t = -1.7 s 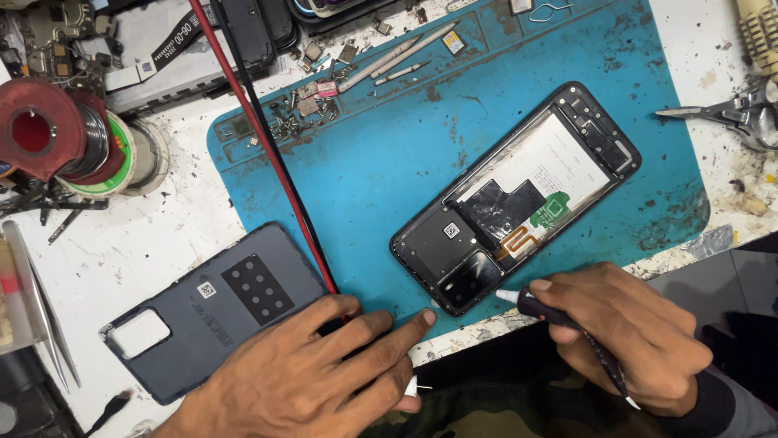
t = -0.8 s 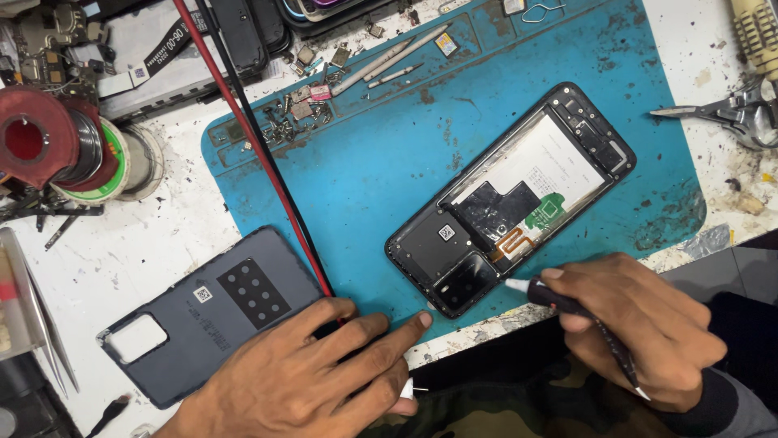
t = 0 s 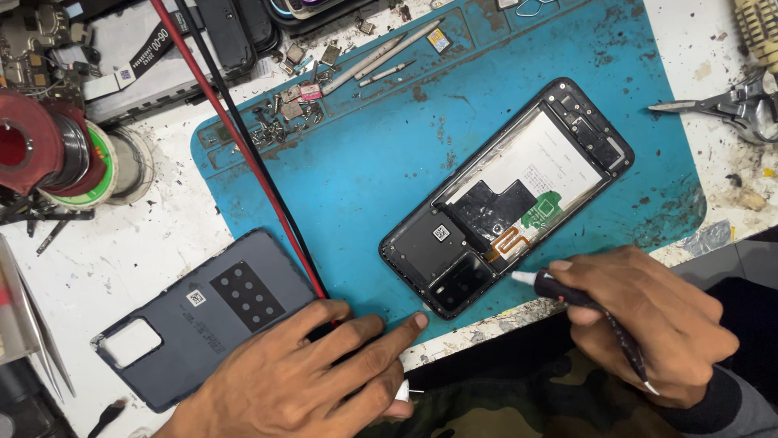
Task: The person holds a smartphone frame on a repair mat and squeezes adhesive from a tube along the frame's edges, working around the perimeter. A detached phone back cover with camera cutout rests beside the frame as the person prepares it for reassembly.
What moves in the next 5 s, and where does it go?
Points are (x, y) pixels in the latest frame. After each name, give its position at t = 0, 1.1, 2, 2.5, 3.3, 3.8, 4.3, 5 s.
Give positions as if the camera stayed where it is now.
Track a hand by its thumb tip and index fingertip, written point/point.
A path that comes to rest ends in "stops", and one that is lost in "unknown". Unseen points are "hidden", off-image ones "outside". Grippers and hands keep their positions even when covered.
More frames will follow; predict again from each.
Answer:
black adhesive tube with white nozzle: (586, 304) (609, 285) (620, 276) (627, 268) (650, 252) (664, 245) (679, 234) (698, 220)
left hand: (406, 404)/(379, 371) (411, 394)/(382, 367) (408, 393)/(395, 357) (411, 394)/(393, 355) (406, 388)/(422, 321) (392, 365)/(420, 320) (376, 352)/(421, 319) (397, 347)/(424, 321)
right hand: (563, 286)/(570, 266) (585, 270)/(595, 251) (604, 255)/(614, 238) (612, 248)/(623, 233) (641, 228)/(648, 219) (658, 222)/(661, 209) (679, 199)/(679, 196) (697, 194)/(692, 183)

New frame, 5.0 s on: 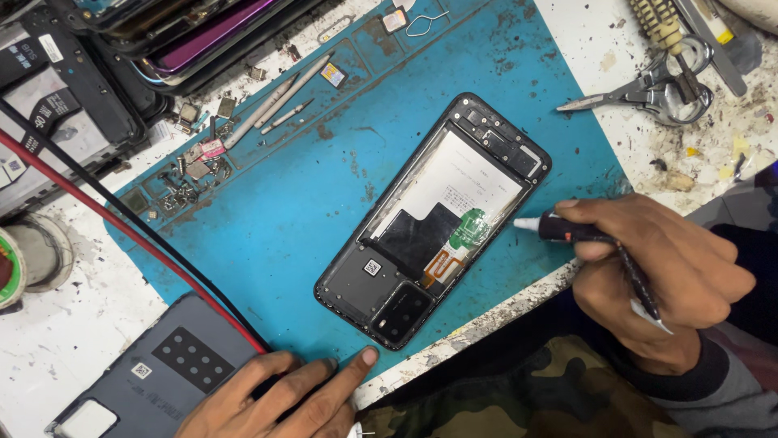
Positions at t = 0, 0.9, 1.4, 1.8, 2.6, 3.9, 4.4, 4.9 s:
black adhesive tube with white nozzle: (596, 236) (618, 211) (626, 204) (643, 190) (690, 170) (673, 185) (677, 173) (614, 187)
left hand: (340, 394)/(363, 363) (346, 390)/(365, 361) (352, 391)/(368, 361) (354, 389)/(370, 357) (355, 366)/(373, 340) (352, 351)/(369, 324) (349, 355)/(366, 327) outside
right hand: (593, 209)/(584, 200) (617, 187)/(603, 176) (632, 176)/(617, 164) (643, 164)/(628, 152) (694, 148)/(670, 123) (674, 170)/(654, 134) (687, 161)/(663, 129) (643, 186)/(605, 141)

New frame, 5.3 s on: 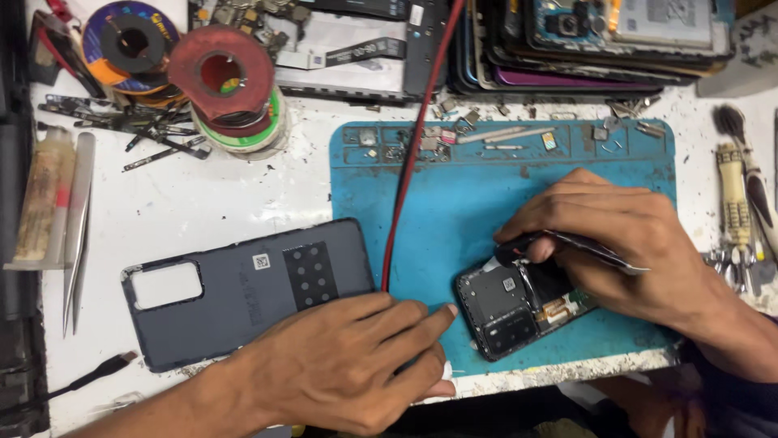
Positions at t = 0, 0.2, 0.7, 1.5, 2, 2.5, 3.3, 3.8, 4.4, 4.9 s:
black adhesive tube with white nozzle: (562, 243) (536, 223) (517, 233) (522, 237) (526, 232) (535, 226) (559, 212) (571, 207) (586, 199) (598, 193)
left hand: (428, 387)/(414, 351) (411, 376)/(401, 346) (422, 379)/(394, 346) (419, 380)/(400, 346) (423, 380)/(401, 345) (433, 377)/(404, 339) (434, 368)/(417, 334) (426, 353)/(422, 329) (436, 336)/(441, 313) (432, 336)/(449, 305)
right hand: (552, 243)/(516, 232) (525, 225)/(484, 220) (488, 235)/(475, 228) (506, 240)/(482, 229) (504, 235)/(490, 224) (513, 229)/(501, 217) (528, 218)/(518, 203) (546, 214)/(532, 196) (553, 206)/(547, 187) (571, 205)/(561, 181)

